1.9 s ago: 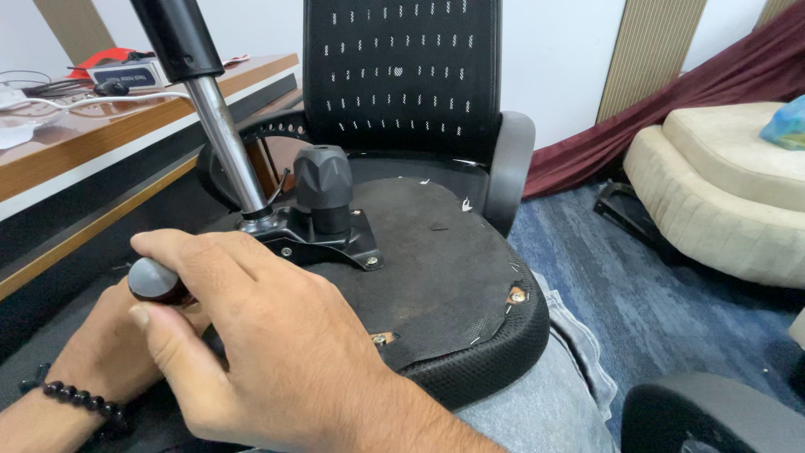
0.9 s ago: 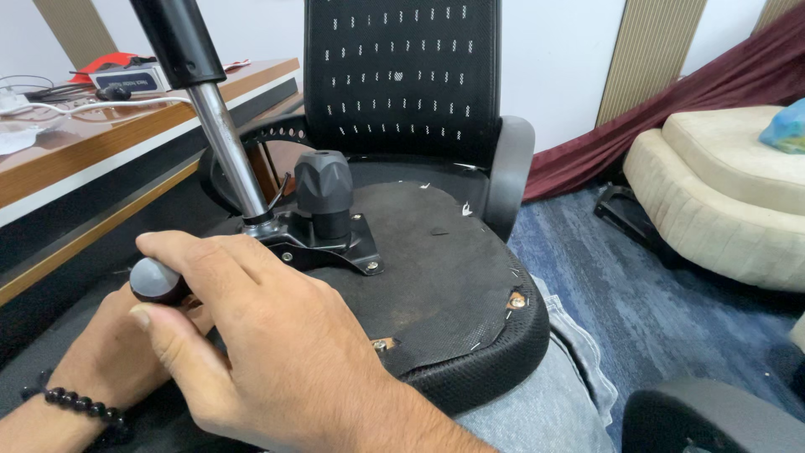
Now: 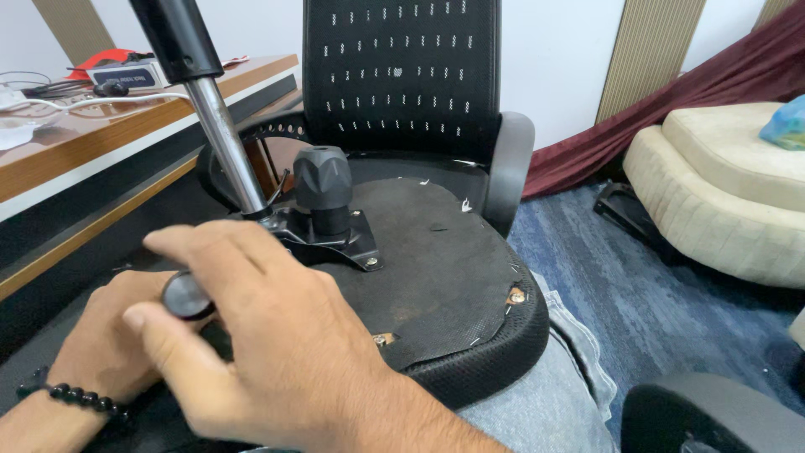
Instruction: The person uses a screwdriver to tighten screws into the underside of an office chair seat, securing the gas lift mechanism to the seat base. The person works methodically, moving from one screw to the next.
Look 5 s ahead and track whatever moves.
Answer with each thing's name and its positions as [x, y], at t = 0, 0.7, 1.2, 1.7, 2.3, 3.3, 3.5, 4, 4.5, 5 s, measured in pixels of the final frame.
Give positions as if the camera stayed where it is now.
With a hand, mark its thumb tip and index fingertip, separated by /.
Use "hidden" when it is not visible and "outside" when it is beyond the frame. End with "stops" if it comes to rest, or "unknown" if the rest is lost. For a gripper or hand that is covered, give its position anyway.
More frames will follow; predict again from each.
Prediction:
black screwdriver with grey end cap: [189, 297] [214, 309] [164, 293] [183, 295] [147, 335] [228, 289] [199, 319] [176, 317] [216, 299] [191, 299]
left hand: [210, 309]/[200, 310] [238, 311]/[240, 302] [210, 312]/[209, 302] [234, 311]/[222, 316] [228, 316]/[224, 303] [209, 317]/[204, 320] [216, 320]/[211, 320] [224, 330]/[217, 309] [215, 312]/[204, 322] [222, 317]/[219, 324]
right hand: [145, 320]/[171, 254] [142, 333]/[239, 315] [161, 340]/[156, 255] [144, 326]/[185, 263] [139, 370]/[93, 287] [176, 295]/[249, 284] [127, 332]/[194, 281] [156, 343]/[134, 263] [163, 310]/[194, 276] [172, 337]/[170, 239]

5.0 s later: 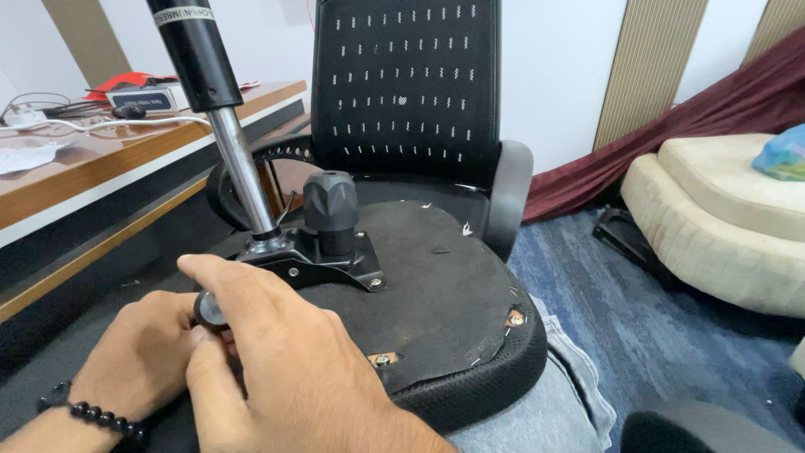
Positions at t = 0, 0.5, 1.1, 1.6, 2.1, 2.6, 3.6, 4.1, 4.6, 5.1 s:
black screwdriver with grey end cap: [211, 311] [223, 290] [205, 360] [228, 342] [276, 285] [218, 338] [268, 306] [270, 321] [243, 321] [246, 318]
left hand: [229, 330]/[225, 337] [227, 315]/[205, 334] [228, 346]/[225, 331] [239, 343]/[249, 322] [235, 315]/[229, 313] [240, 337]/[232, 328] [242, 328]/[244, 323] [245, 331]/[232, 318] [235, 323]/[217, 295] [218, 323]/[227, 304]
right hand: [193, 346]/[193, 254] [177, 311]/[242, 320] [195, 396]/[180, 333] [164, 322]/[243, 313] [245, 290]/[290, 271] [157, 339]/[211, 319] [240, 309]/[276, 284] [250, 306]/[284, 293] [242, 359]/[246, 289] [221, 330]/[235, 304]

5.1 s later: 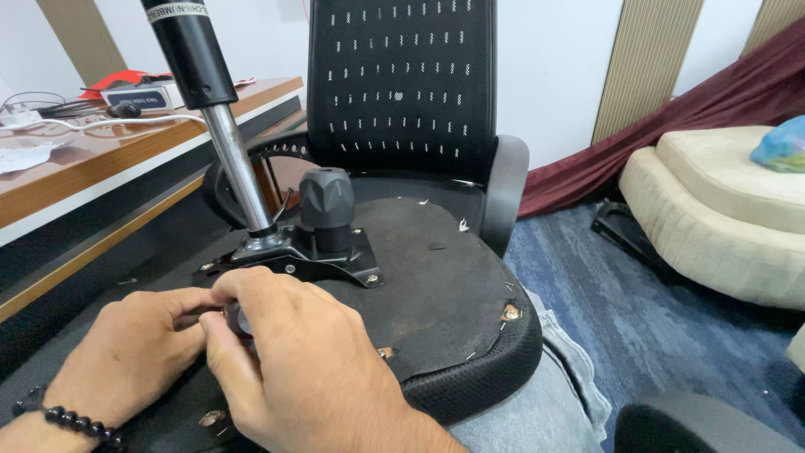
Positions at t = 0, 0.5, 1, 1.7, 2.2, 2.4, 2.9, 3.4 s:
black screwdriver with grey end cap: [239, 320] [236, 321] [242, 336] [249, 339] hidden hidden hidden hidden
left hand: [213, 324]/[223, 305] [222, 317]/[229, 297] [232, 322]/[230, 308] [240, 331]/[245, 305] [245, 329]/[247, 310] [251, 324]/[254, 300] [252, 325]/[253, 307] [255, 324]/[269, 307]
right hand: [214, 332]/[228, 306] [207, 336]/[213, 303] [208, 363]/[234, 307] [229, 351]/[251, 322] [270, 317]/[292, 318] [266, 317]/[290, 315] [265, 316]/[287, 318] [270, 313]/[298, 318]

